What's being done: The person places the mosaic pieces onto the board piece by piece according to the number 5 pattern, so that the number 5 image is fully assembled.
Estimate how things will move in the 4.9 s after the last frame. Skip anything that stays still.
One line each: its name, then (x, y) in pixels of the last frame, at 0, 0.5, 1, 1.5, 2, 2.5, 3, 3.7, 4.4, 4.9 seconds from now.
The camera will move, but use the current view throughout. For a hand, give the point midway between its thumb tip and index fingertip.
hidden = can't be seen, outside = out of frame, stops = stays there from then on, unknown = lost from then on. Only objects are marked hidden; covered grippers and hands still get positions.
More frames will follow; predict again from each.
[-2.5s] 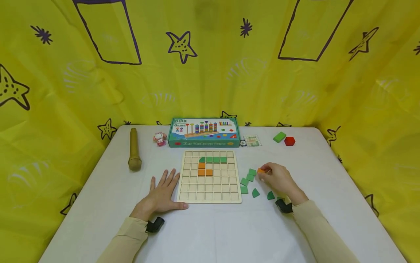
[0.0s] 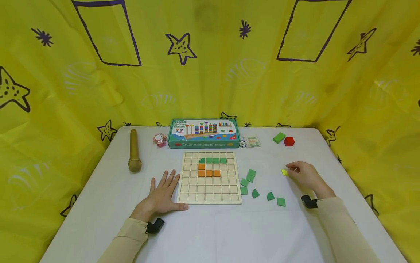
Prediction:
yellow quarter-circle tile: (284, 172) (285, 171) (263, 164) (233, 168) (224, 172) stops
green square tile: (252, 173) (252, 173) (252, 173) (252, 173) (252, 173) (252, 173) (252, 173) (251, 172) (251, 172) (242, 172)
right hand: (290, 170) (287, 173) (266, 165) (235, 171) (226, 175) (233, 169) (255, 173) (255, 172) (256, 173) (245, 173)

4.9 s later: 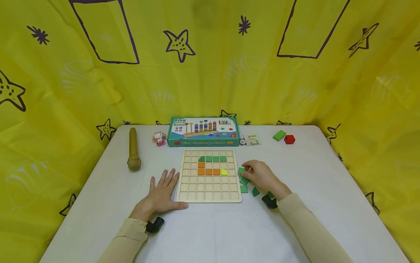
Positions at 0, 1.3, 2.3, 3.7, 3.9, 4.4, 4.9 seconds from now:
green square tile: (242, 170) (224, 178) stops
green square tile: hidden hidden (249, 174) (225, 186) stops
right hand: (245, 171) (244, 170) (253, 176) (228, 188) (229, 187) (259, 181) (263, 192)

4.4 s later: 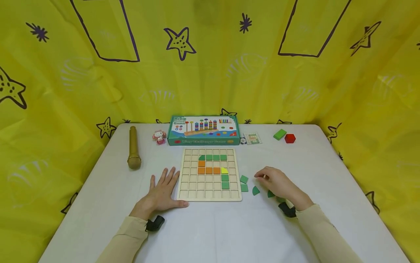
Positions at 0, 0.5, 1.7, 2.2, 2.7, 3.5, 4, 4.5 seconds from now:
green quarter-circle tile: (255, 191) (255, 191) (256, 188) (255, 186) (231, 192) (225, 193) stops
right hand: (259, 180) (264, 191) (258, 190) (257, 189) (233, 195) (228, 194) (253, 181) (283, 195)

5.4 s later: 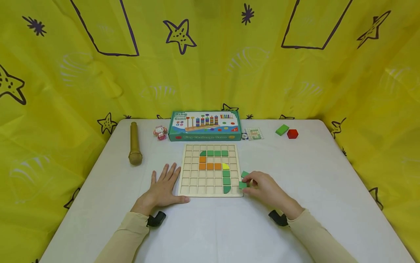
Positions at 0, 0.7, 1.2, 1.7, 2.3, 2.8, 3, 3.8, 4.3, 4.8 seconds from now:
green square tile: (243, 185) (219, 190) stops
green square tile: (246, 184) (246, 184) (246, 184) (246, 184) (246, 184) (242, 180) (228, 184) (210, 189) stops
right hand: (246, 188) (221, 192) (223, 192) (249, 183) (249, 187) (245, 184) (232, 187) (212, 192) (243, 184) (279, 190)

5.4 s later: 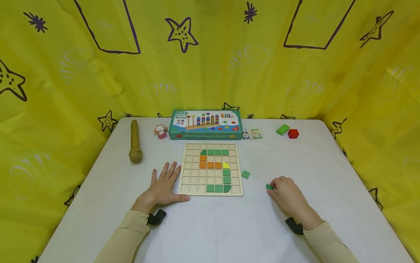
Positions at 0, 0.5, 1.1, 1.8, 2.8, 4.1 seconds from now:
green quarter-circle tile: (270, 187) (238, 184) (203, 187) stops
green square tile: (245, 174) (245, 174) (245, 174) (245, 174) (246, 173) (212, 177)
right hand: (273, 191) (242, 188) (207, 189) (205, 191) (249, 174) (217, 179)

